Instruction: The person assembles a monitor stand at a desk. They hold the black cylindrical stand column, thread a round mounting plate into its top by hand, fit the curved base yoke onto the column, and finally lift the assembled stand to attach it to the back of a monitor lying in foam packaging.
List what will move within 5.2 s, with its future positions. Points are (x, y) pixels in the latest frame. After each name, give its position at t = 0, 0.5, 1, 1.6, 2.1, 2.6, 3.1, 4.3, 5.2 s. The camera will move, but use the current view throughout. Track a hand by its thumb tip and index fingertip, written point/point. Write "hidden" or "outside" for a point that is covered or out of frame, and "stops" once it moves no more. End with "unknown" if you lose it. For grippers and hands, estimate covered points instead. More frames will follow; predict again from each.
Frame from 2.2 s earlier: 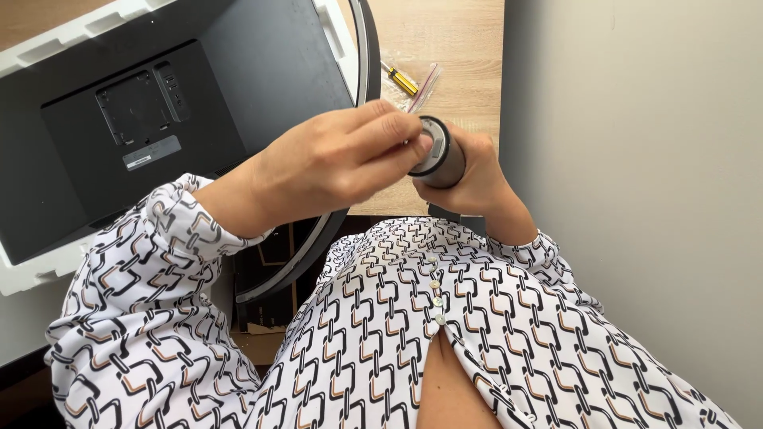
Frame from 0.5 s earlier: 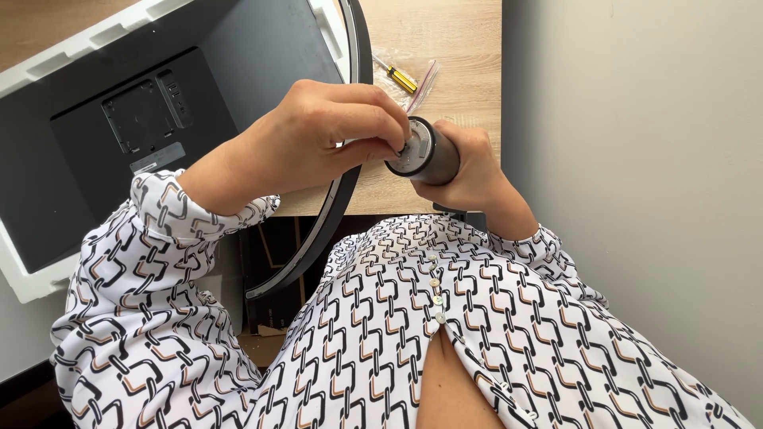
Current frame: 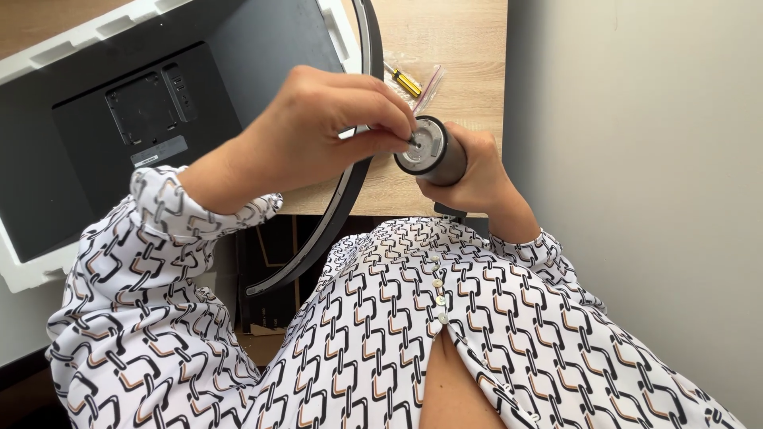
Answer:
left hand: (400, 145)/(401, 131) (403, 154)/(405, 142) (395, 158)/(398, 153) (412, 160)/(408, 145) (404, 155)/(397, 143) (387, 162)/(393, 149) (380, 156)/(387, 156) (402, 161)/(406, 149) (391, 161)/(405, 154)

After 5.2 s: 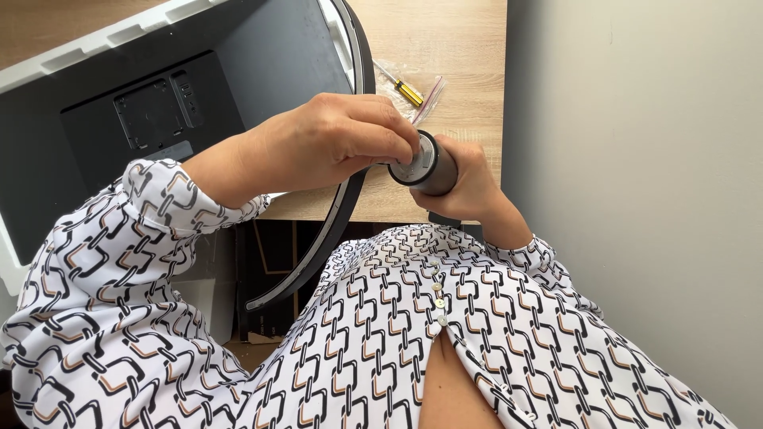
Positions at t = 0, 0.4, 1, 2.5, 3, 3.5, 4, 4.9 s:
left hand: (393, 165)/(407, 159) (403, 171)/(416, 157) (403, 152)/(364, 169) (387, 130)/(392, 111) (377, 142)/(376, 136) (391, 147)/(372, 149) (398, 114)/(369, 147) (397, 152)/(374, 181)
right hand: (413, 189)/(416, 161) (413, 189)/(419, 162) (411, 191)/(415, 161) (413, 184)/(420, 158) (415, 177)/(418, 147) (413, 177)/(418, 149) stops

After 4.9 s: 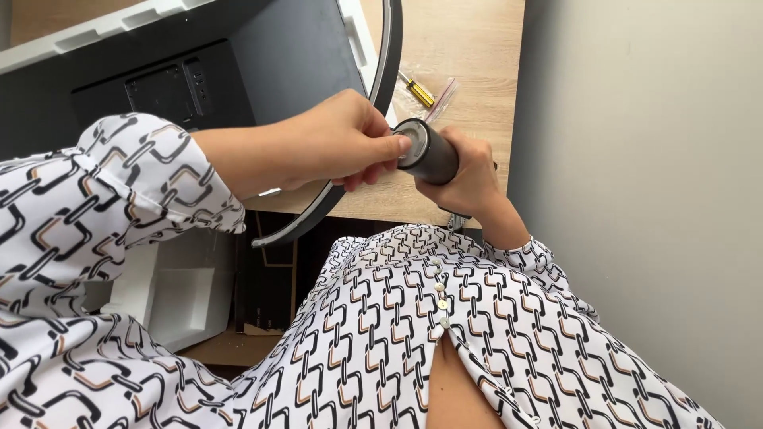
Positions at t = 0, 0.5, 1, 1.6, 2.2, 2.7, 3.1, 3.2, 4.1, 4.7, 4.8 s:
black monitor stand column with curved base: (434, 155) (433, 150) (426, 153) (430, 153) (427, 153) (416, 158) stops
small black thumbscrew: hidden hidden (395, 139) (399, 141) (395, 140) (383, 149) (378, 150) (378, 152) hidden hidden hidden
left hand: (411, 144)/(386, 171) (374, 127)/(367, 121) (389, 151)/(369, 155) (379, 150)/(364, 153) (392, 145)/(369, 164) (363, 152)/(348, 142) (370, 166)/(353, 152) (369, 164)/(351, 150) (350, 132)/(337, 123) (330, 154)/(336, 155) (342, 139)/(331, 135)
right hand: (418, 172)/(428, 144) (420, 170)/(430, 144) (416, 173)/(424, 145) (419, 173)/(426, 144) (418, 171)/(424, 142) (416, 173)/(423, 144) (410, 180)/(414, 149) (411, 180)/(415, 148) (407, 185)/(413, 156) stops

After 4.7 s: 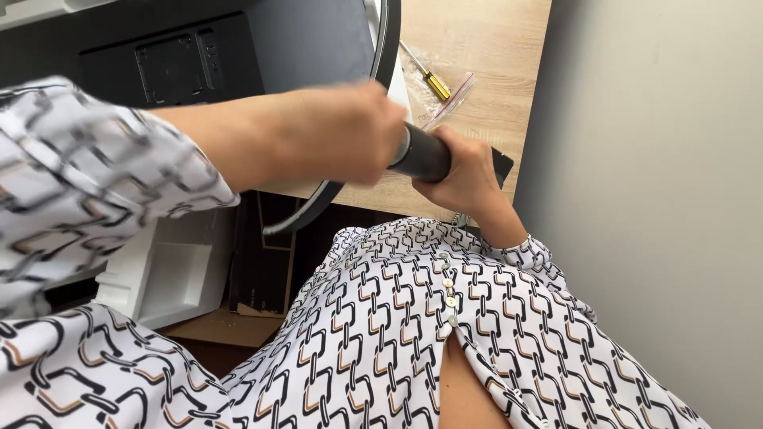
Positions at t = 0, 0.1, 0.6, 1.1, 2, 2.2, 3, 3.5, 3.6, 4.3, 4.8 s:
black monitor stand column with curved base: (423, 156) (428, 156) (427, 156) (435, 154) (437, 156) (437, 150) (435, 157) (434, 161) (432, 158) (430, 156) (437, 159)
left hand: (345, 140)/(351, 141) (359, 125)/(348, 120) (364, 153)/(356, 144) (391, 146)/(379, 144) (380, 137)/(364, 125) (405, 153)/(372, 168) (379, 141)/(363, 121) (373, 149)/(368, 135) (385, 166)/(367, 150) (400, 159)/(365, 155) (376, 158)/(372, 146)
right hand: (418, 175)/(424, 144) (419, 175)/(428, 148) (418, 175)/(426, 145) (423, 171)/(434, 141) stops

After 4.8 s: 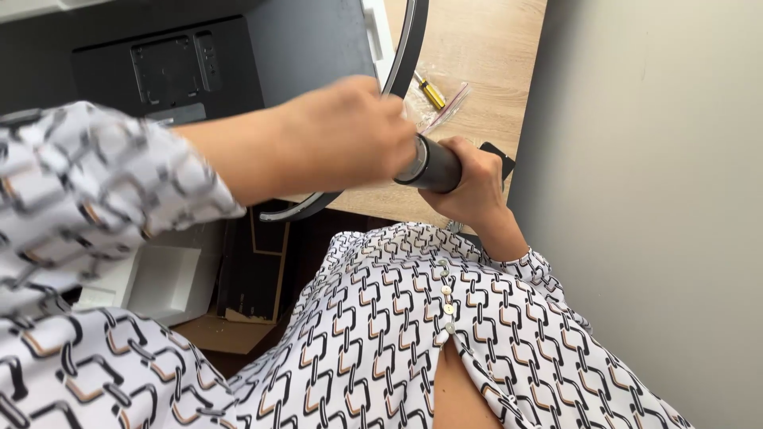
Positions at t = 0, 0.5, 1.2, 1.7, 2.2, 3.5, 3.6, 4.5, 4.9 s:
black monitor stand column with curved base: (435, 166) (433, 164) (439, 163) (453, 135) (397, 154) (394, 189) (393, 188) (400, 196) (398, 197)
small black thumbscrew: hidden hidden hidden (445, 113) (408, 137) hidden hidden (414, 184) (415, 184)
left hand: (377, 163)/(373, 151) (396, 158)/(382, 153) (380, 148)/(372, 134) (423, 217)/(399, 152) (427, 160)/(389, 131) (412, 205)/(391, 165) (411, 206)/(392, 166) (417, 215)/(403, 177) (418, 214)/(403, 174)
right hand: (420, 180)/(436, 149) (422, 177)/(439, 149) (426, 175)/(441, 147) (425, 145)/(451, 126) (417, 175)/(417, 143) (404, 182)/(408, 173) (401, 173)/(412, 158) (420, 178)/(414, 167) (419, 171)/(419, 160)

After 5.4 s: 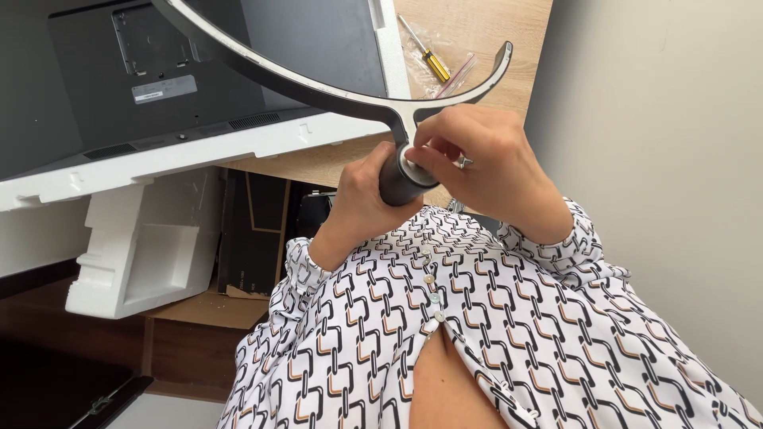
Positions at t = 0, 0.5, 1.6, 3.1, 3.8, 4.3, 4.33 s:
black monitor stand column with curved base: (401, 179) (404, 187) (402, 178) (410, 186) (415, 192) (409, 193) (409, 192)
left hand: (422, 196)/(406, 159) (425, 208)/(414, 164) (422, 197)/(409, 165) (429, 207)/(422, 163) (431, 214)/(425, 170) stops
right hand: (417, 154)/(428, 144) (435, 185)/(435, 174) (424, 147)/(431, 136) (436, 183)/(440, 169) (451, 187)/(450, 172) (446, 169)/(446, 161) (448, 177)/(449, 169)

